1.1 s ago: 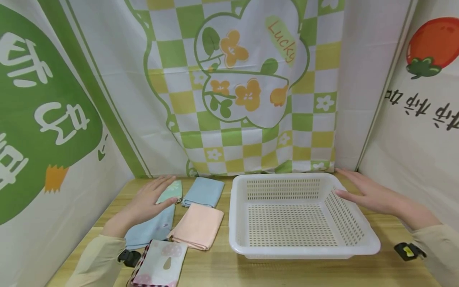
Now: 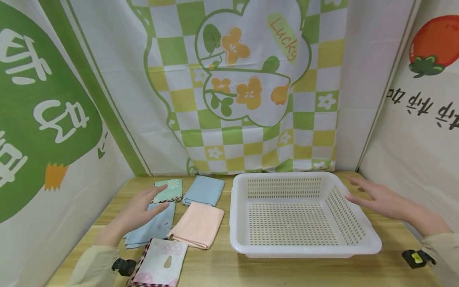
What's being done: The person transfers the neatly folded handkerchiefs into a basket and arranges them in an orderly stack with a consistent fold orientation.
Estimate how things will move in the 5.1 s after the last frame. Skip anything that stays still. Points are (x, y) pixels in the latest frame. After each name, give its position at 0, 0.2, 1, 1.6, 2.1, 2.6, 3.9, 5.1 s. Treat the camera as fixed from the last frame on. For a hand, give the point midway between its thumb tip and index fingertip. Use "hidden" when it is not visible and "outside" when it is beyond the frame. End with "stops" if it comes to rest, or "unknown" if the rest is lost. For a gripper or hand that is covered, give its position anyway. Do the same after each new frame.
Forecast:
left hand: (164, 193) (163, 194) (156, 202) (152, 208) (151, 211) (150, 213) (149, 214) (148, 219)
right hand: (339, 185) (339, 185) (341, 191) (341, 195) (342, 198) (345, 202) (346, 208) (345, 208)

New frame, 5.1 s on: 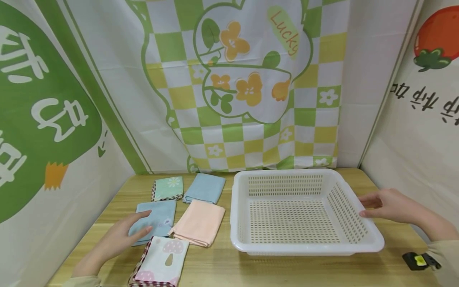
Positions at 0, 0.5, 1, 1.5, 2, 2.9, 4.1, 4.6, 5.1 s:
left hand: (148, 217) (148, 219) (149, 225) (151, 230) (153, 234) (154, 240) (150, 244) (149, 246) (146, 246)

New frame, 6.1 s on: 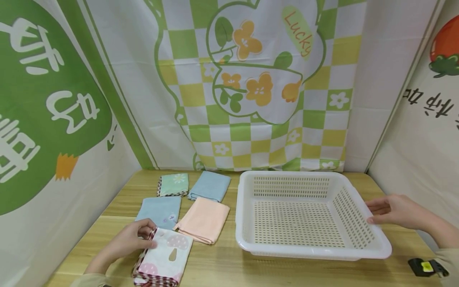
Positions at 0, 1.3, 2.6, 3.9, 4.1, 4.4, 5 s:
white mushroom-print handkerchief with checkered trim: (166, 257) (166, 255) (165, 238) (174, 220) (176, 218) (178, 216) (185, 210)
left hand: (154, 235) (155, 234) (154, 219) (160, 205) (161, 204) (164, 201) (170, 197)

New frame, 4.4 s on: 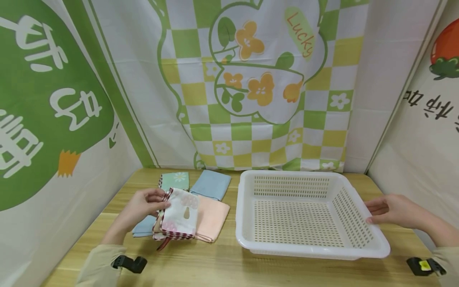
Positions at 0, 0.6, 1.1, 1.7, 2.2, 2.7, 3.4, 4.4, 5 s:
white mushroom-print handkerchief with checkered trim: (179, 214) (185, 208) (190, 203) (195, 199) (198, 195) (203, 190) (209, 185) (224, 181) (233, 179)
left hand: (165, 199) (171, 195) (174, 190) (177, 187) (180, 184) (184, 178) (191, 172) (205, 169) (214, 167)

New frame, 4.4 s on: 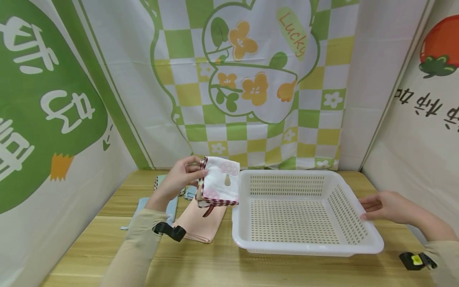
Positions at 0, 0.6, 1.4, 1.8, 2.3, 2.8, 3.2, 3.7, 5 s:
white mushroom-print handkerchief with checkered trim: (220, 181) (229, 179) (243, 177) (250, 178) (258, 179) (267, 180) (274, 183) (281, 184) (293, 193)
left hand: (200, 170) (209, 167) (224, 165) (231, 165) (240, 166) (250, 167) (257, 169) (264, 170) (278, 177)

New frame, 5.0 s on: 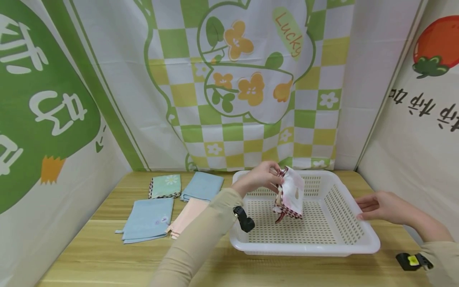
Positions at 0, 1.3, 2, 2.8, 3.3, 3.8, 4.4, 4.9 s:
white mushroom-print handkerchief with checkered trim: (290, 194) (297, 210) (293, 215) (294, 214) (294, 214) (295, 216) (294, 216) (292, 219)
left hand: (275, 178) (281, 194) (278, 199) (274, 198) (274, 199) (273, 198) (271, 196) (271, 191)

